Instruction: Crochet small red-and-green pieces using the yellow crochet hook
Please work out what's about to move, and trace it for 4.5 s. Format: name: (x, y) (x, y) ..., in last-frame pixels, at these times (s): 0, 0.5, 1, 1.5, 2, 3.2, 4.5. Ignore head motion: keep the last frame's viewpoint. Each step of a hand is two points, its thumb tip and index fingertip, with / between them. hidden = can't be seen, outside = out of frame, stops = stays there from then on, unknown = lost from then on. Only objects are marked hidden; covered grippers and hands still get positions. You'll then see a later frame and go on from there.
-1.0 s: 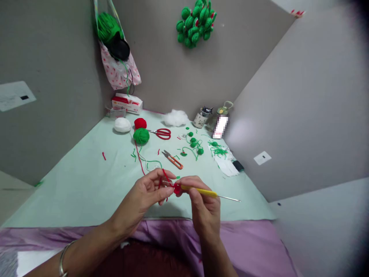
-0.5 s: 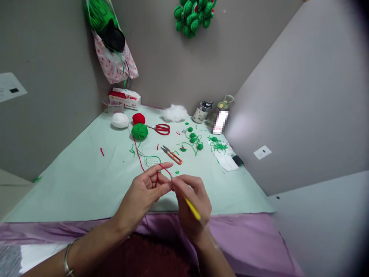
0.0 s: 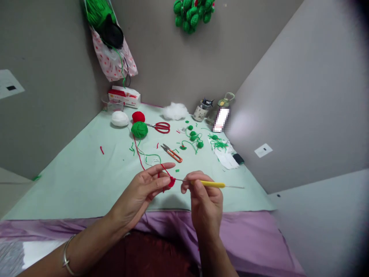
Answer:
yellow crochet hook: (210, 184) (208, 183) (212, 184) (202, 199) (214, 195) (205, 191) (208, 208)
left hand: (173, 176)/(174, 164) (173, 176)/(172, 160) (171, 176)/(172, 164) (177, 182)/(171, 156) (174, 179)/(174, 163) (176, 181)/(175, 165) (178, 185)/(178, 167)
right hand: (195, 179)/(189, 179) (195, 178)/(189, 183) (199, 179)/(193, 180) (182, 187)/(175, 182) (192, 188)/(182, 185) (185, 185)/(177, 183) (187, 189)/(181, 184)

